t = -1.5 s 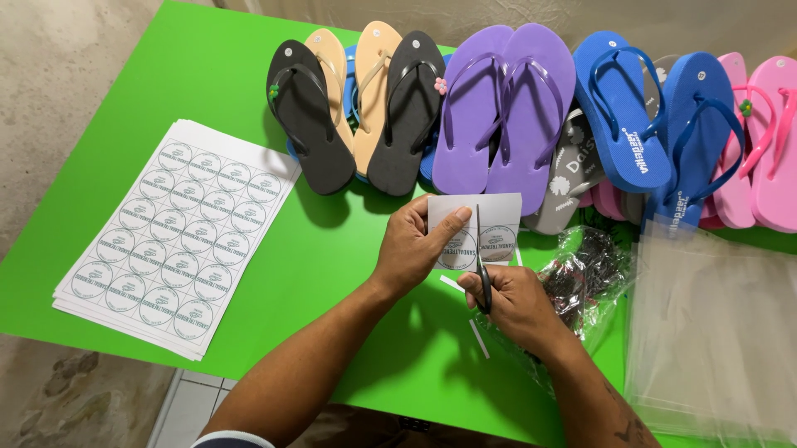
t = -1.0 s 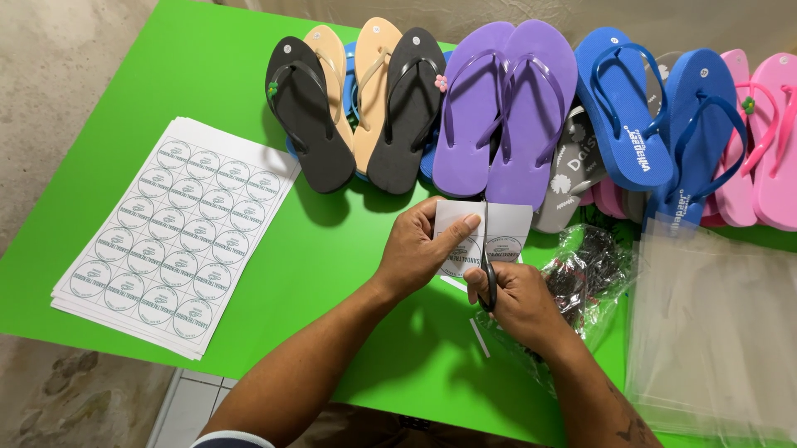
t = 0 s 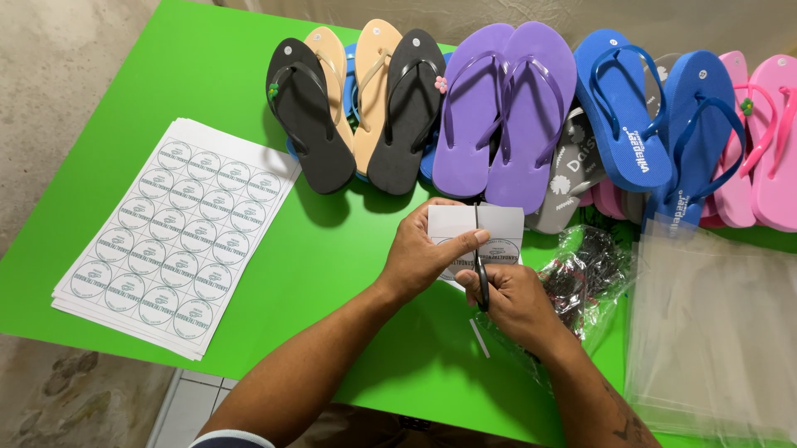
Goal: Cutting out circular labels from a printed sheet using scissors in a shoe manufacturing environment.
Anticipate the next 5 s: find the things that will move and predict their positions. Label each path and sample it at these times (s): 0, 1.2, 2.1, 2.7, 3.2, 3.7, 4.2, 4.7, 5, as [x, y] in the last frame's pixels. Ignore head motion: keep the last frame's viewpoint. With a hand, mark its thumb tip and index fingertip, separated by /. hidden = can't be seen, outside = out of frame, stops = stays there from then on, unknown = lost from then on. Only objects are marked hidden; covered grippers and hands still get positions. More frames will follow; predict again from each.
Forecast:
black-handled scissors: [479, 259] [583, 237] [593, 252] [597, 251] [595, 251] [494, 256] [482, 263] stops
paper label with round logo: [502, 239] [489, 248] [516, 214] [506, 226] [503, 226] [450, 175] [475, 203] [479, 208] [479, 208]
paper label with round logo: [452, 240] [419, 245] [362, 244] stops
left hand: [484, 237]/[468, 215] [449, 224]/[447, 216] [484, 219]/[469, 207] [482, 233]/[476, 234] [487, 234]/[478, 236] [440, 189]/[436, 195] [465, 209]/[458, 218] [469, 214]/[462, 222] [471, 213]/[463, 222]
right hand: [460, 266]/[472, 304] [512, 237]/[536, 226] [535, 232]/[565, 219] [528, 232]/[556, 221] [525, 233]/[554, 222] [496, 261]/[467, 297] [474, 272]/[463, 304] stops

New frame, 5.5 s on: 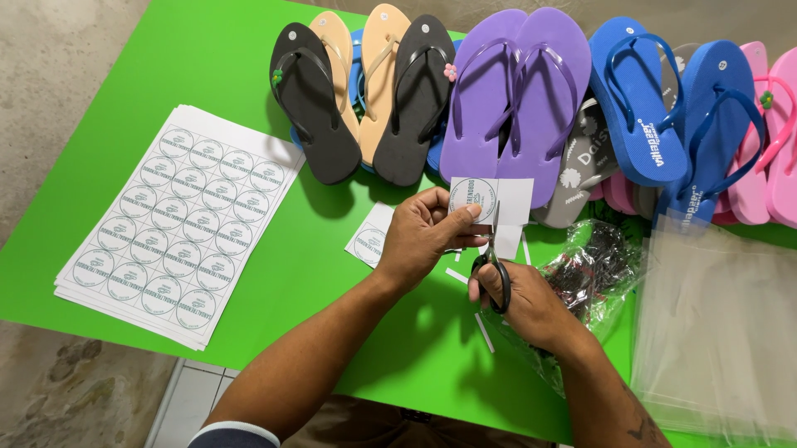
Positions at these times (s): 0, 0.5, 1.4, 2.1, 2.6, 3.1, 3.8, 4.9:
paper label with round logo: [489, 202] [487, 200] [503, 191] [506, 192] [505, 189] [491, 197] [478, 199] [478, 207]
left hand: [480, 206]/[471, 214] [477, 206]/[469, 213] [502, 265]/[497, 252] unknown
right hand: [484, 261]/[473, 301] [481, 260]/[472, 302] [490, 257]/[490, 294] [493, 260]/[483, 299] [490, 260]/[483, 296] [476, 261]/[478, 297] stops

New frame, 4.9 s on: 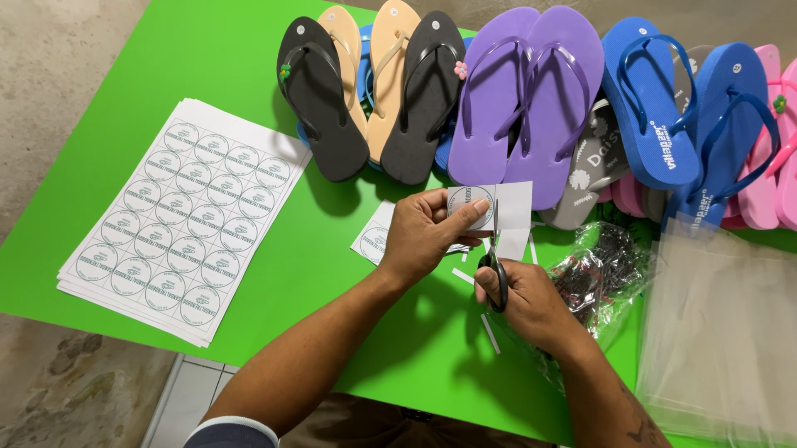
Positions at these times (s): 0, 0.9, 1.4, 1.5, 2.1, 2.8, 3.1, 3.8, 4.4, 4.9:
paper label with round logo: [487, 207] [484, 206] [482, 208] [482, 209] [484, 214] [483, 212] [480, 214] [484, 223] [482, 221] [475, 224]

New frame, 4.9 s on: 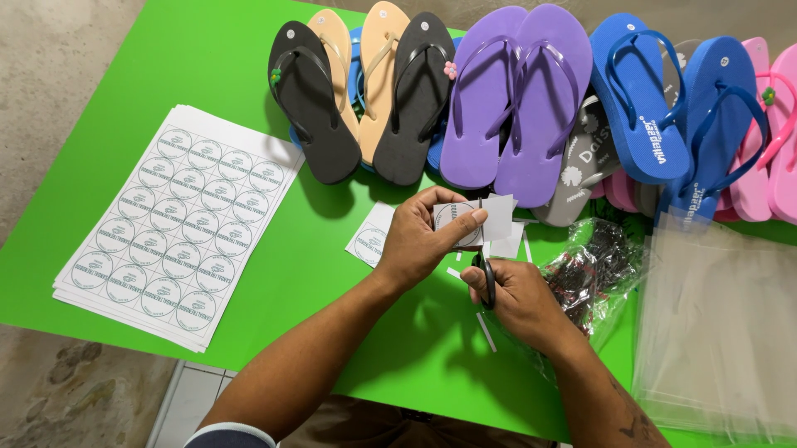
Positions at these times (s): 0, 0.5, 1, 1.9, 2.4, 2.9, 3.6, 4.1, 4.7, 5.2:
black-handled scissors: [483, 254] [483, 253] [511, 240] [576, 247] [587, 247] [589, 248] [579, 250] [574, 252] [558, 224] [566, 225]
paper label with round logo: [467, 223] [458, 226] [462, 228] [494, 222] [447, 216] [446, 230] [446, 230] [446, 230] [446, 230] hidden
paper label with round logo: [370, 236] [370, 236] [370, 236] [370, 236] hidden hidden [390, 241] [388, 231] [499, 243] [507, 218]
left hand: [477, 215]/[468, 209] [471, 208]/[464, 208] [486, 209]/[479, 210] [479, 224]/[476, 224] [446, 228]/[430, 228] [430, 227]/[412, 207] [390, 260]/[362, 220] [386, 243]/[372, 219] [476, 264]/[463, 248] [496, 233]/[483, 231]
right hand: [466, 263]/[476, 302] [463, 264]/[477, 303] [506, 236]/[479, 282] [504, 234]/[535, 226] [516, 232]/[540, 227] [517, 234]/[541, 230] [502, 237]/[530, 231] [498, 240]/[526, 232] [516, 232]/[548, 219] [528, 228]/[562, 219]

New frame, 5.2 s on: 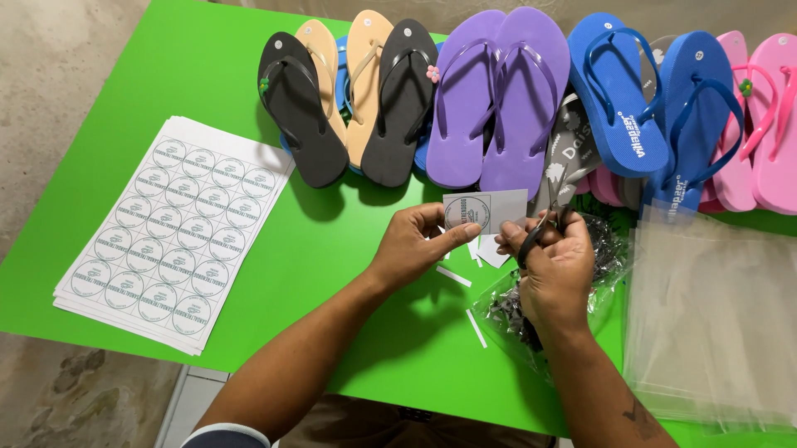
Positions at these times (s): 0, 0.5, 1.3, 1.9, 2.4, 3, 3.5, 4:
black-handled scissors: [547, 219] [560, 219] [470, 255] stops
paper label with round logo: [483, 213] [466, 203] [450, 195] stops
left hand: [477, 229]/[466, 228] [468, 209]/[458, 219] [453, 200]/[442, 209] stops
right hand: [510, 224]/[543, 214] [531, 215]/[521, 222] [462, 265]/[455, 302] [463, 261]/[460, 304] [462, 261]/[461, 305] stops

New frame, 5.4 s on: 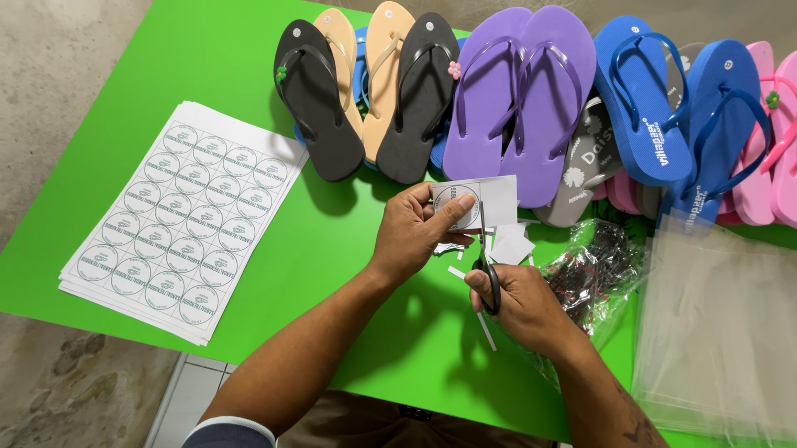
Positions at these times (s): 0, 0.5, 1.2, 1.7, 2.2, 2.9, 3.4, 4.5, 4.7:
paper label with round logo: [474, 203] [470, 205] [474, 209] [473, 209] [474, 211] [475, 213] [473, 214] stops

